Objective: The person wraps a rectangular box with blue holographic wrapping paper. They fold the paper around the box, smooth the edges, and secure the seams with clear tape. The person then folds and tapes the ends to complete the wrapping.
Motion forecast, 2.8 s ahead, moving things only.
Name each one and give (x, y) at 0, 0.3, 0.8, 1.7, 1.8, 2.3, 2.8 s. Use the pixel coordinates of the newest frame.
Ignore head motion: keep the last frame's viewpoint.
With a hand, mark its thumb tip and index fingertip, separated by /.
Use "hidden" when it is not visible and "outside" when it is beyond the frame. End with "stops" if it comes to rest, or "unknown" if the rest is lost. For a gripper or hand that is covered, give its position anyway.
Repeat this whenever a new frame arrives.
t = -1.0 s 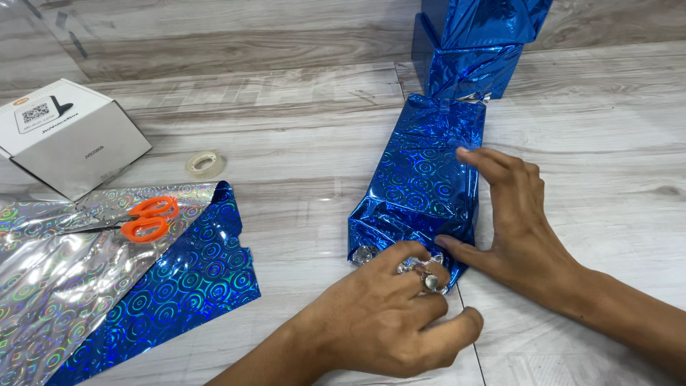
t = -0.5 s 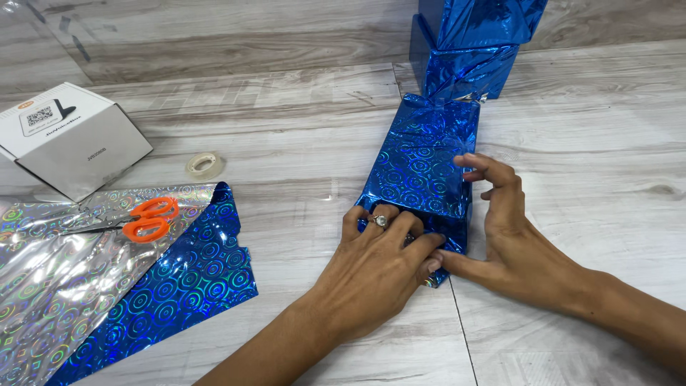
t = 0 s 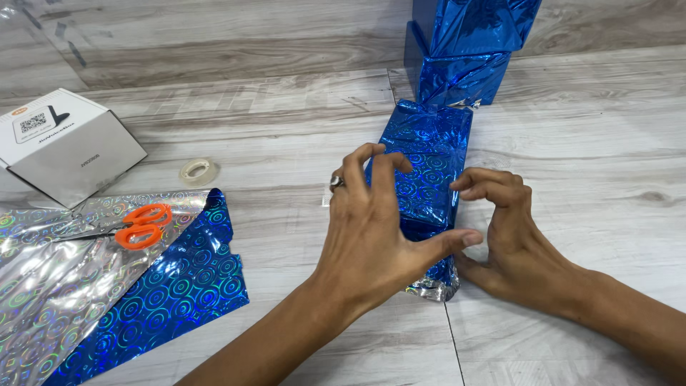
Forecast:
long box partly wrapped in blue holographic paper: (420, 188) (423, 184) (422, 180) (436, 192) (436, 192) (432, 196) (472, 240)
left hand: (463, 239)/(400, 165) (436, 245)/(415, 185) (425, 243)/(424, 190) (405, 219)/(416, 202) (401, 196)/(395, 160) (387, 199)/(359, 186) (391, 232)/(389, 209)
right hand: (452, 253)/(469, 194) (455, 253)/(480, 198) (477, 241)/(454, 226) (545, 213)/(542, 187) (524, 215)/(527, 165) (474, 176)/(462, 111) (481, 255)/(424, 200)

